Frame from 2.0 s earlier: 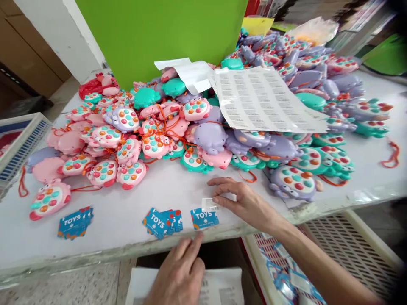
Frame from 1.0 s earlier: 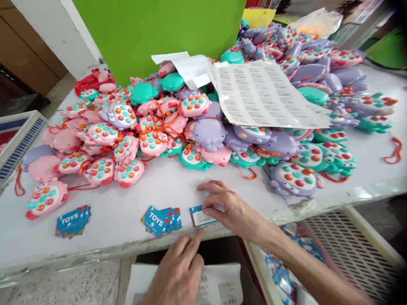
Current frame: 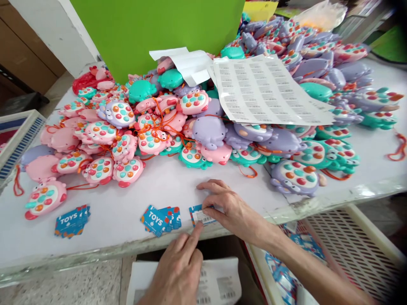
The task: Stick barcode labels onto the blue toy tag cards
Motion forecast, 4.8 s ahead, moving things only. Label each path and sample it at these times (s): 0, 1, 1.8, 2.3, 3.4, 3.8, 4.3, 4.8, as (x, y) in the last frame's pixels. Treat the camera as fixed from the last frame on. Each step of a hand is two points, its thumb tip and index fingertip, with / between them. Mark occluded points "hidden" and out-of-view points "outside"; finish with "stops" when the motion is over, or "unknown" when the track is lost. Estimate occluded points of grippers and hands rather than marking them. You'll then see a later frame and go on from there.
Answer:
blue TOYS tag card: (202, 214) (203, 213) (206, 239) hidden hidden hidden hidden hidden
small stack of blue TOYS tag cards: (161, 219) (161, 219) (161, 219) (161, 221) (155, 223) (143, 226) (129, 232) (126, 232)
small white barcode label: (203, 217) (205, 215) (209, 236) hidden hidden hidden hidden hidden
left hand: (190, 267)/(198, 264) (190, 270)/(196, 260) (153, 276)/(160, 287) (142, 279)/(150, 286) (154, 271)/(164, 264) (155, 270)/(163, 264) (144, 269)/(152, 267) (153, 270)/(159, 268)
right hand: (204, 206)/(204, 217) (198, 196)/(196, 178) (228, 244)/(211, 234) (229, 269)/(216, 245) (189, 230)/(173, 218) (183, 233)/(168, 218) (186, 234)/(171, 219) (195, 235)/(181, 220)

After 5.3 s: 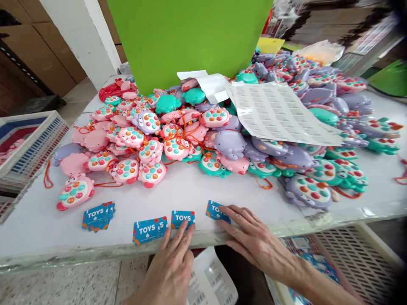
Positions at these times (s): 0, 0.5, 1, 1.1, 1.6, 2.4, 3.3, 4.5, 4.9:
blue TOYS tag card: (219, 212) (213, 218) (244, 215) (240, 215) (235, 216) stops
blue TOYS tag card: hidden hidden (215, 219) (213, 219) (205, 219) stops
white sheet of barcode labels: (205, 281) (205, 281) (205, 281) (205, 281) (205, 281) outside (238, 300) (234, 280) (233, 281)
left hand: (187, 269)/(190, 263) (182, 268)/(189, 272) (201, 271)/(210, 252) (198, 269)/(208, 249) (189, 268)/(196, 276) (198, 302)/outside (212, 273)/(216, 289) (224, 259)/(231, 259) (224, 263)/(231, 259)
right hand: (229, 236)/(218, 220) (215, 220)/(210, 214) (242, 209)/(233, 206) (241, 210)/(232, 207) (237, 226)/(227, 215) (226, 293)/outside unknown

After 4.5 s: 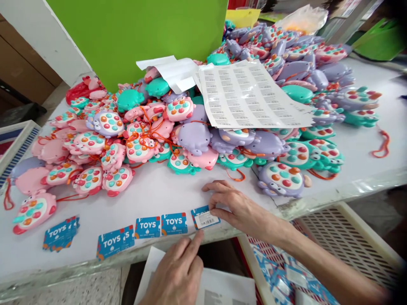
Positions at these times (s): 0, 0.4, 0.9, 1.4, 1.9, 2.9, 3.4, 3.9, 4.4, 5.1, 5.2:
white sheet of barcode labels: (200, 286) (200, 287) (198, 284) (197, 285) (193, 299) outside outside outside outside outside outside
left hand: (189, 266)/(200, 264) (190, 269)/(200, 263) (193, 268)/(199, 258) (191, 273)/(197, 260) (182, 279)/(190, 277) (155, 292)/outside outside (150, 298)/(156, 295) (155, 297)/(157, 297) (152, 295)/(158, 290) (152, 291)/(157, 292)
right hand: (211, 208)/(212, 216) (211, 208)/(212, 216) (211, 206)/(212, 215) (197, 203)/(200, 191) (210, 215)/(203, 200) (249, 282)/(227, 258) (187, 294)/outside outside (182, 294)/(176, 304) outside outside

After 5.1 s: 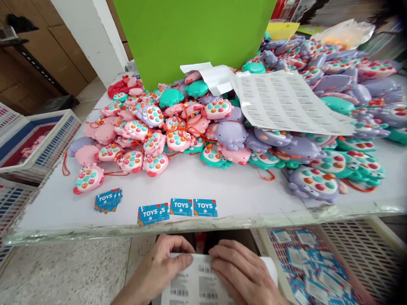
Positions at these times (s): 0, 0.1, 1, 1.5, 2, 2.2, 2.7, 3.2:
white sheet of barcode labels: (203, 282) (205, 280) (219, 261) stops
left hand: (189, 257)/(191, 256) (189, 253)/(190, 257) (192, 247)/(201, 252) (191, 248)/(201, 250) (192, 245)/(203, 244) (191, 244)/(202, 246) (183, 249)/(201, 243) (183, 246)/(200, 244)
right hand: (221, 279)/(211, 274) (227, 285)/(218, 283) (213, 199)/(212, 204) (211, 200)/(210, 206) (212, 200)/(209, 206) (212, 200)/(209, 206) (214, 199)/(210, 201) (206, 191)/(209, 174)

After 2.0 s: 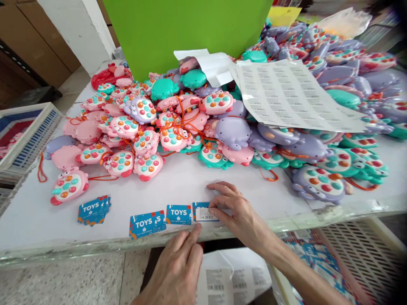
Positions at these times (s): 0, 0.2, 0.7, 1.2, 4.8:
white sheet of barcode labels: (224, 278) (224, 278) (224, 278) (224, 278) outside
left hand: (191, 259)/(204, 256) (191, 258)/(202, 259) (182, 264)/(202, 255) (181, 260)/(200, 255) unknown
right hand: (213, 206)/(210, 213) (212, 206)/(210, 213) (214, 205)/(210, 207) (206, 195)/(207, 176) outside

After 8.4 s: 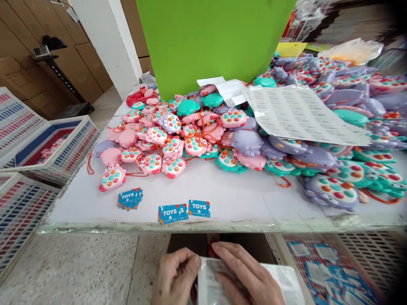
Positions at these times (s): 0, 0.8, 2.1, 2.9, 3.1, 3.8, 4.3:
white sheet of barcode labels: (238, 285) (224, 274) (223, 265) (223, 262) (224, 263) (224, 260) (221, 261)

